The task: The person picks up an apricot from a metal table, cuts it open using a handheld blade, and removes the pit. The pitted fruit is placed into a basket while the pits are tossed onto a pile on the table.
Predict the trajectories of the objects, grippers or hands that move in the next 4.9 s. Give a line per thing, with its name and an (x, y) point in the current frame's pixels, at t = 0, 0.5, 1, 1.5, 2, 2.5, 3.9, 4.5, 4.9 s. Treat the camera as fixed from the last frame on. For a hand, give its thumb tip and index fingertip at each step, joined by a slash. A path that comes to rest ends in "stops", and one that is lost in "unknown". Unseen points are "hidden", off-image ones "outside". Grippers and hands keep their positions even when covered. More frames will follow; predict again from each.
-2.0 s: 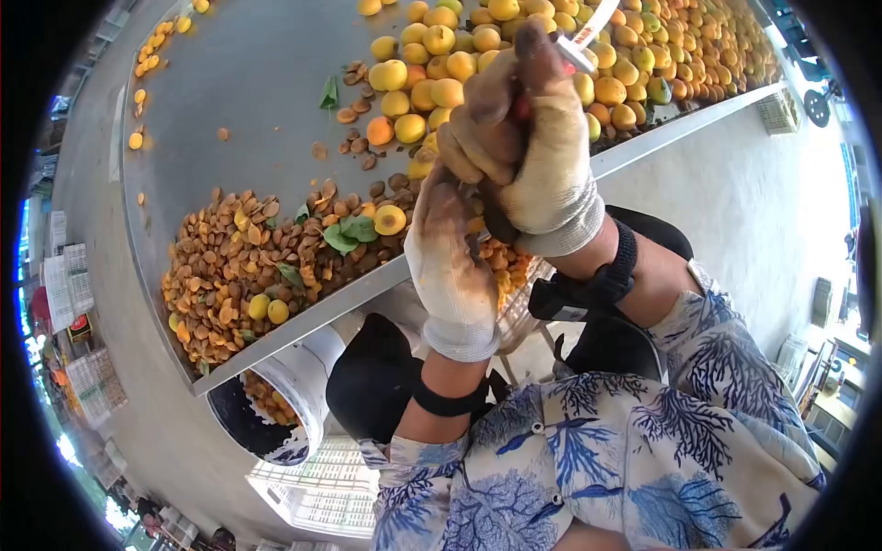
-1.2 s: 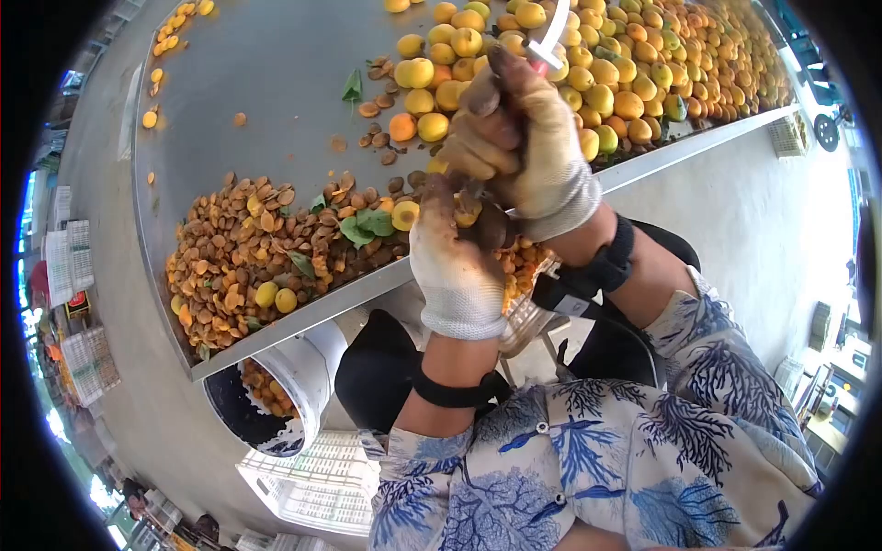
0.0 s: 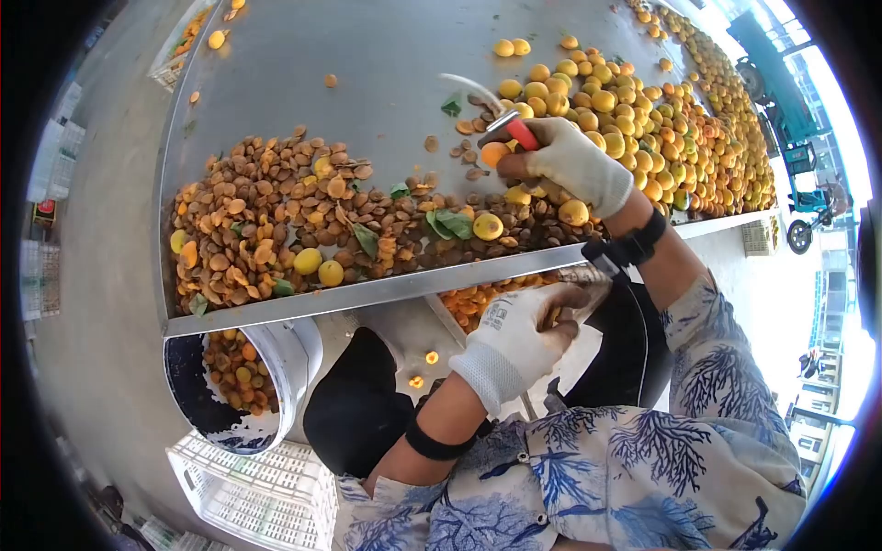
curved knife with red handle: (504, 121) (568, 214) (567, 235) (564, 235) (534, 253) (565, 239) (594, 163) (543, 175) (550, 197)
small orange apricot: (495, 154) (535, 221) (521, 220) (528, 217) (527, 229) (512, 202) hidden hidden hidden
yellow apricot: hidden (524, 196) (524, 196) (524, 196) (524, 196) (524, 196) (524, 196) (524, 196) (525, 219)
left hand: (569, 323)/(576, 289) (551, 235)/(535, 197) (531, 224)/(519, 201) (542, 230)/(524, 201) (548, 228)/(533, 202) (517, 218)/(515, 199) (546, 260)/(537, 226) (521, 238)/(510, 209) (527, 229)/(508, 193)
right hand: (510, 168)/(496, 151) (563, 245)/(551, 212) (577, 253)/(573, 245) (571, 247)/(561, 256) (539, 272)/(534, 267) (580, 243)/(556, 278) (592, 195)/(591, 174) (552, 188)/(551, 164) (555, 235)/(537, 198)

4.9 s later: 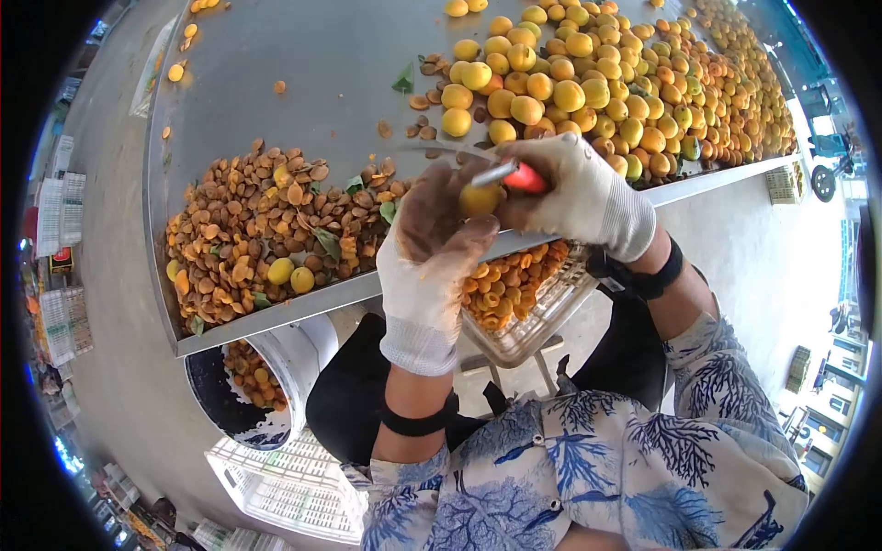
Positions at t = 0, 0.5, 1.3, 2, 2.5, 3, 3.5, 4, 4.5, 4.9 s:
curved knife with red handle: (496, 172) (487, 216) (469, 196) (461, 189) (539, 143) (529, 180) (700, 119) (631, 134) (583, 121) (479, 88)
yellow apricot: (480, 198) (425, 190) (416, 178) (436, 177) (410, 182) (451, 202) (496, 191) (499, 215) (472, 207) (464, 249)
left hand: (468, 216)/(447, 175) (385, 196)/(415, 171) (417, 169)/(412, 162) (422, 171)/(440, 167) (403, 189)/(411, 144) (471, 204)/(477, 141) (518, 201)/(511, 148) (519, 224)/(515, 183) (475, 190)/(470, 169) (450, 195)/(466, 191)
right hand: (506, 217)/(482, 176) (497, 235)/(493, 232) (470, 223)/(487, 214) (465, 205)/(459, 217) (553, 160)/(548, 204) (551, 225)/(529, 224) (655, 115)/(596, 94) (553, 179)/(542, 148) (544, 99)/(526, 128) (488, 113)/(482, 95)

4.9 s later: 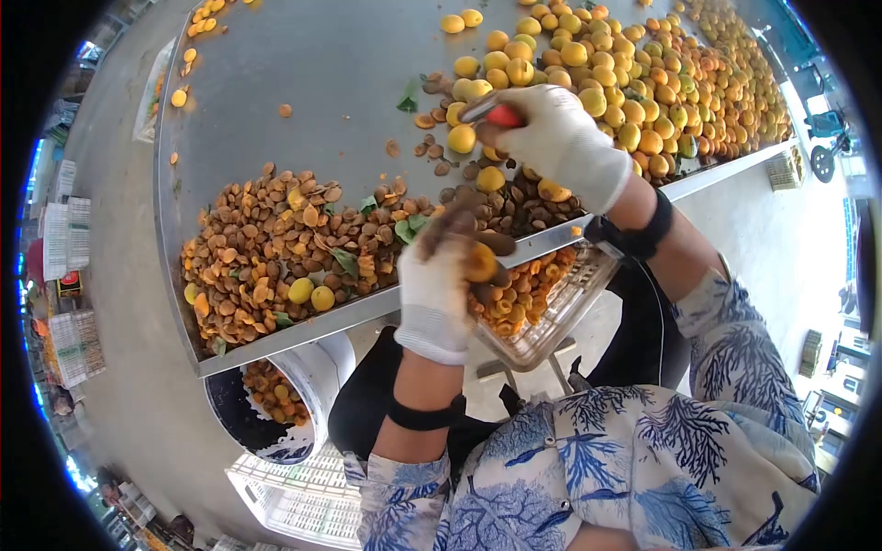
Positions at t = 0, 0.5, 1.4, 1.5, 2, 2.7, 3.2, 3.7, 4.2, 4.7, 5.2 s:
curved knife with red handle: (482, 109) (476, 152) (546, 198) (542, 199) (531, 198) (530, 201) (521, 209) (487, 218) (502, 218) (574, 157) (546, 171)
yellow apricot: (477, 262) (497, 284) hidden hidden hidden hidden hidden hidden hidden hidden hidden
round yellow apricot: (459, 114) (470, 166) (484, 174) (480, 173) (470, 171) (469, 170) (476, 180) (447, 198) (477, 200) (438, 206) (527, 238)
left hand: (463, 214)/(477, 207) (492, 243)/(473, 209) (481, 190)/(485, 138) (480, 193)/(479, 136) (480, 197)/(459, 134) (484, 185)/(463, 128) (483, 186)/(478, 143) (459, 193)/(452, 171) (479, 208)/(486, 180) (441, 203)/(442, 166) (543, 233)/(510, 166)
right hand: (493, 132)/(486, 115) (489, 184)/(482, 144) (549, 213)/(549, 211) (546, 213)/(548, 213) (534, 211)/(538, 207) (530, 221)/(531, 202) (529, 225)/(525, 200) (483, 242)/(483, 243) (510, 210)/(506, 255) (581, 176)/(555, 198) (540, 215)/(523, 215)

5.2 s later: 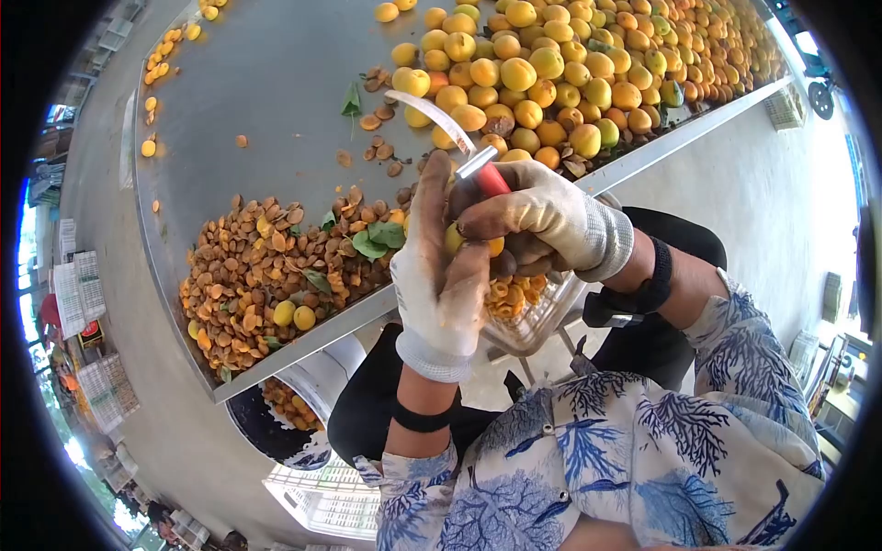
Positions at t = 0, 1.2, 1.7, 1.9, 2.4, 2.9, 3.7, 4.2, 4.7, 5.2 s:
curved knife with red handle: (477, 163) (623, 121) (571, 150) (549, 132) (543, 137) (441, 168) (446, 159) (452, 134) (440, 173) (416, 211)
round yellow apricot: (471, 240) (423, 220) (430, 239) (433, 246) (423, 229) (447, 250) hidden hidden hidden hidden
small greenish-yellow apricot: hidden hidden hidden hidden hidden hidden (443, 133) (412, 190) (405, 211) (342, 268)
left hand: (477, 237)/(440, 163) (426, 236)/(410, 146) (438, 233)/(428, 180) (419, 219)/(422, 164) (388, 214)/(417, 157) (451, 240)/(455, 195) (488, 265)/(484, 224) (424, 224)/(399, 183) (419, 219)/(395, 184) (356, 283)/(346, 246)
right hand: (472, 217)/(462, 216) (555, 114)/(483, 128) (462, 179)/(463, 178) (483, 127)/(466, 173) (497, 112)/(463, 155) (447, 198)/(452, 174) (470, 170)/(464, 152) (439, 199)/(431, 175) (442, 219)/(433, 208) (429, 232)/(436, 212)

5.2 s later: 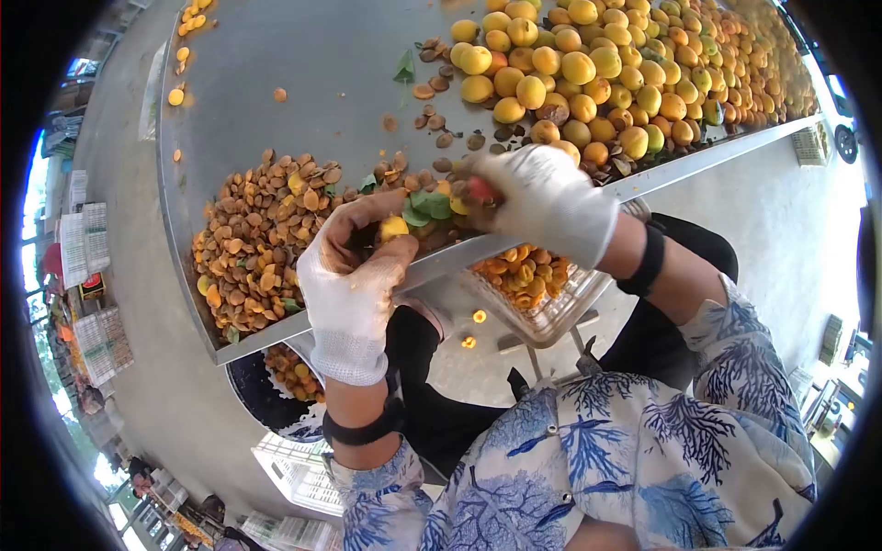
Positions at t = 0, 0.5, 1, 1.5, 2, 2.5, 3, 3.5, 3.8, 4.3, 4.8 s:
curved knife with red handle: (469, 183) (471, 225) (565, 108) (582, 131) (555, 163) (542, 196) (509, 205) (516, 208) (505, 193) (491, 199) (494, 206)
small greenish-yellow apricot: (394, 229) (449, 256) hidden hidden hidden hidden hidden hidden hidden hidden hidden
large yellow-orange apricot: (564, 153) (564, 153) (558, 155) (530, 159) (481, 167) (473, 185) (459, 193) (472, 200) (467, 185) (459, 187) (443, 183)
left hand: (404, 247)/(397, 208) (413, 254)/(436, 234) (230, 438)/(203, 412) (484, 201)/(473, 141) (492, 174)/(469, 133) (484, 191)/(465, 159) (479, 196)/(459, 174) (464, 173)/(472, 179) (457, 176)/(474, 170) (427, 164)/(465, 175) (395, 162)/(451, 184)
right hand: (479, 207)/(488, 187) (455, 282)/(416, 220) (565, 144)/(578, 119) (557, 196)/(526, 144) (563, 178)/(562, 161) (540, 218)/(556, 198) (511, 230)/(516, 206) (515, 234)/(523, 223) (507, 222)/(515, 208) (489, 219)/(497, 238) (476, 235)/(490, 226)

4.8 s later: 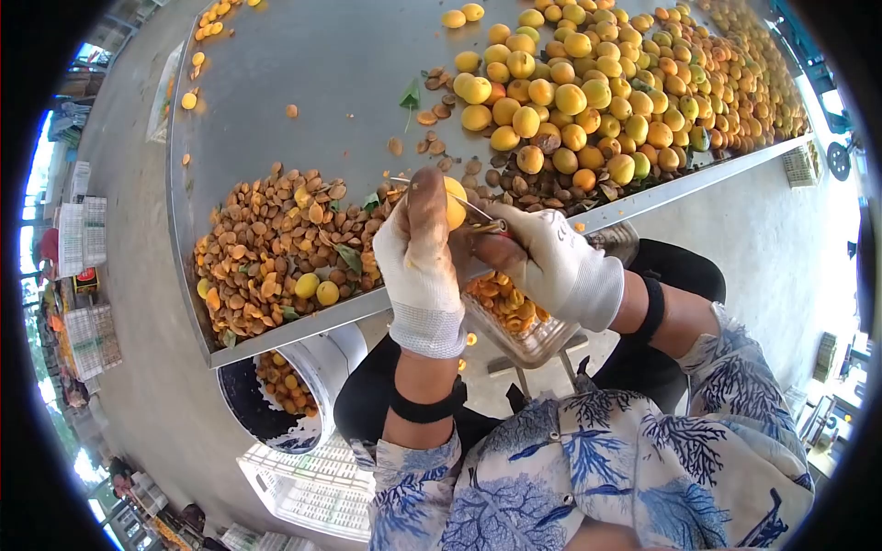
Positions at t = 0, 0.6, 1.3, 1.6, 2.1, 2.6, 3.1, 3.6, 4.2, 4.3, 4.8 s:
curved knife with red handle: (489, 223) (479, 218) (483, 205) (487, 206) (469, 221) (481, 212) (478, 224) (471, 227) (495, 224) (495, 229) (475, 225)
large yellow-orange apricot: (442, 202) (440, 203) (444, 189) (439, 190) (434, 204) (440, 198) (444, 201) (455, 210) (447, 202) (446, 201) (471, 209)
left hand: (404, 178)/(451, 202) (446, 184)/(461, 199) (421, 181)/(453, 185) (448, 181)/(455, 186) (427, 186)/(450, 200) (451, 181)/(435, 165) (446, 168)/(447, 186) (443, 183)/(456, 181) (420, 172)/(446, 185) (409, 172)/(441, 182) (454, 173)/(477, 203)
right hand: (472, 248)/(485, 242) (469, 242)/(475, 232) (478, 224)/(479, 213) (480, 227)/(476, 229) (475, 214)/(469, 271) (478, 234)/(478, 236) (469, 239)/(479, 231) (473, 232)/(481, 282) (493, 246)/(496, 238) (488, 249)/(493, 234) (483, 237)/(477, 270)

